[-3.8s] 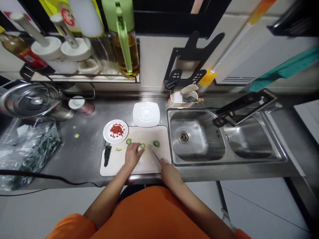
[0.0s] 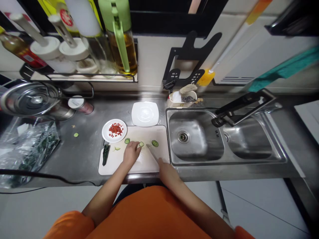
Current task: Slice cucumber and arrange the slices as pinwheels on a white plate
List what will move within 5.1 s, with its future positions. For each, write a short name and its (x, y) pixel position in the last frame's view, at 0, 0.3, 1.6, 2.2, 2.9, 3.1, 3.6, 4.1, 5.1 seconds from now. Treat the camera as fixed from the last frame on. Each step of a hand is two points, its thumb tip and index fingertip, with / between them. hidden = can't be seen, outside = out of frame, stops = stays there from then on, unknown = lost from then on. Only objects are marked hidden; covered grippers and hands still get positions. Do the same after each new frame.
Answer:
cleaver with black handle: (154, 155) (150, 154) (148, 152) (152, 157) (154, 159) (154, 158) (155, 160) (154, 158) (151, 153)
thin cucumber slice: (142, 144) (142, 144) (142, 143) (143, 144) (123, 147) (118, 148) stops
thin cucumber slice: (155, 143) (155, 143) (155, 143) (155, 143) (155, 143) (155, 143) (156, 144) (142, 141) (142, 145)
left hand: (139, 146)/(140, 143) (140, 146)/(140, 143) (140, 146)/(140, 143) (141, 144)/(141, 144) (126, 142)/(126, 141) (141, 142)/(143, 139) (155, 144)/(158, 144) (141, 141)/(142, 138) (140, 146)/(140, 143)
right hand: (165, 169)/(159, 161) (158, 166)/(154, 158) (156, 164)/(152, 159) (163, 171)/(158, 164) (165, 172)/(159, 165) (164, 171)/(159, 165) (164, 171)/(159, 166) (164, 171)/(159, 164) (160, 166)/(155, 159)

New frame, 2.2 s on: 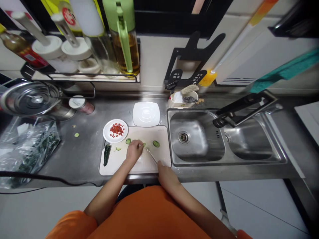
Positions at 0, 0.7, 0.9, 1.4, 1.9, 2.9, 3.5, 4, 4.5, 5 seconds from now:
thin cucumber slice: (144, 144) (125, 148) (119, 149) (119, 149) (119, 149) (119, 149) (119, 149) (119, 149) (119, 149) hidden
thin cucumber slice: (156, 143) (156, 143) (156, 143) (157, 144) (143, 141) (143, 145) (143, 145) (143, 145) (144, 145) (131, 147)
left hand: (142, 145)/(142, 145) (127, 142)/(127, 141) (143, 142)/(144, 139) (156, 145)/(159, 145) (143, 141)/(143, 138) (141, 147)/(141, 144) (141, 147)/(142, 144) (141, 147)/(141, 144) (141, 146)/(142, 145) (130, 142)/(129, 143)
right hand: (165, 172)/(159, 165) (166, 173)/(160, 166) (166, 172)/(160, 166) (166, 172)/(160, 166) (166, 172)/(160, 164) (161, 167)/(156, 160) (159, 167)/(155, 162) (158, 167)/(153, 162) (165, 173)/(159, 168) (167, 175)/(160, 168)

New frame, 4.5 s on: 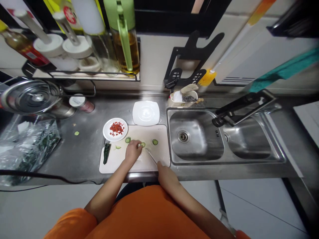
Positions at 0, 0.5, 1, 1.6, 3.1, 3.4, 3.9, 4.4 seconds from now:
cleaver with black handle: (154, 158) (155, 159) (155, 160) (156, 160) (151, 152) (149, 151) (149, 151) (152, 155)
thin cucumber slice: (143, 144) (131, 146) (118, 147) stops
thin cucumber slice: (155, 141) (155, 141) (155, 141) (155, 142) (143, 143) stops
left hand: (141, 145)/(141, 143) (129, 141)/(129, 142) (142, 141)/(143, 138) (154, 143)/(156, 143) (141, 145)/(142, 141) stops
right hand: (164, 171)/(158, 166) (166, 173)/(159, 166) (166, 172)/(159, 166) (166, 172)/(160, 167) (159, 165)/(155, 158) (158, 164)/(154, 159) (157, 164)/(153, 158) (162, 169)/(157, 163)

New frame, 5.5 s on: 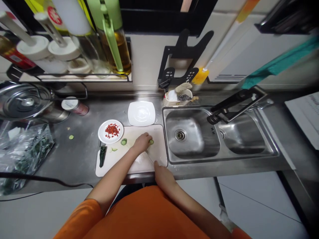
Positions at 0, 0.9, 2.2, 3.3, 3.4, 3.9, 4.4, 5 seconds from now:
cleaver with black handle: (151, 158) (152, 155) (147, 153) (147, 153) (148, 154) (151, 158) (151, 159) (162, 146)
thin cucumber slice: (151, 141) (140, 144) (140, 144) (141, 144) (141, 144) (139, 143) hidden hidden
left hand: (150, 142)/(152, 140) (138, 143)/(141, 143) (139, 146)/(140, 143) (139, 146)/(140, 143) (138, 146)/(139, 143) (138, 143)/(137, 145) (121, 143)/(121, 143) (125, 143)/(126, 142)
right hand: (161, 170)/(156, 165) (162, 167)/(157, 161) (156, 164)/(152, 160) (156, 165)/(151, 160) (157, 167)/(152, 162) (163, 171)/(157, 164) (161, 170)/(156, 164) (164, 162)/(162, 150)

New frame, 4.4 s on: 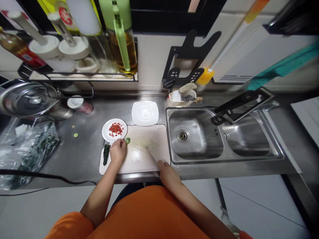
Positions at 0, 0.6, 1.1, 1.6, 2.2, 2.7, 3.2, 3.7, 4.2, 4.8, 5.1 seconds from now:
cleaver with black handle: (155, 159) (164, 146) (163, 145) (163, 138) stops
white square plate: (145, 114) (145, 114) (145, 114) (145, 113) (148, 128) (146, 142) stops
thin cucumber slice: hidden hidden hidden hidden (118, 148) (118, 148) (118, 148) (125, 144) (132, 140) (144, 140) (145, 139)
left hand: (125, 142)/(124, 142) (129, 142)/(129, 141) (133, 133)/(133, 130) (135, 122)/(133, 121) (136, 139)/(135, 138) (134, 154)/(133, 151) (129, 149)/(126, 146) (124, 143)/(125, 141) (131, 142)/(130, 142) (143, 138)/(145, 140) (145, 138)/(144, 136)
right hand: (164, 170)/(159, 164) (167, 162)/(165, 151) (162, 159)/(160, 151) (160, 119)/(160, 118) (165, 134)/(163, 131) (163, 148)/(160, 146) (163, 148)/(161, 147) (162, 149)/(161, 146) (153, 144)/(149, 140) (148, 141)/(146, 142) (148, 141)/(146, 141)

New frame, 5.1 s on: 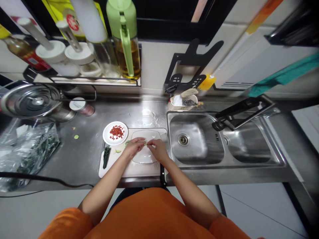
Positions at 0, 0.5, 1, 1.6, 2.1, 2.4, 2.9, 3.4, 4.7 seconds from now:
thin cucumber slice: (146, 143) (147, 137) (146, 135) stops
left hand: (145, 142)/(144, 139) (144, 133)/(146, 131) (144, 132)/(145, 130) (141, 140)/(146, 134) (142, 140)/(146, 133) (144, 140)/(146, 133) (142, 139)/(145, 133) (126, 147)/(124, 144) (125, 146)/(125, 145)
right hand: (149, 145)/(147, 145) (150, 138)/(150, 136) (149, 137)/(149, 135) (151, 144)/(147, 136) (151, 143)/(148, 136) (150, 144)/(148, 136) (151, 143)/(148, 136) (152, 148)/(149, 144) (151, 151)/(149, 149)

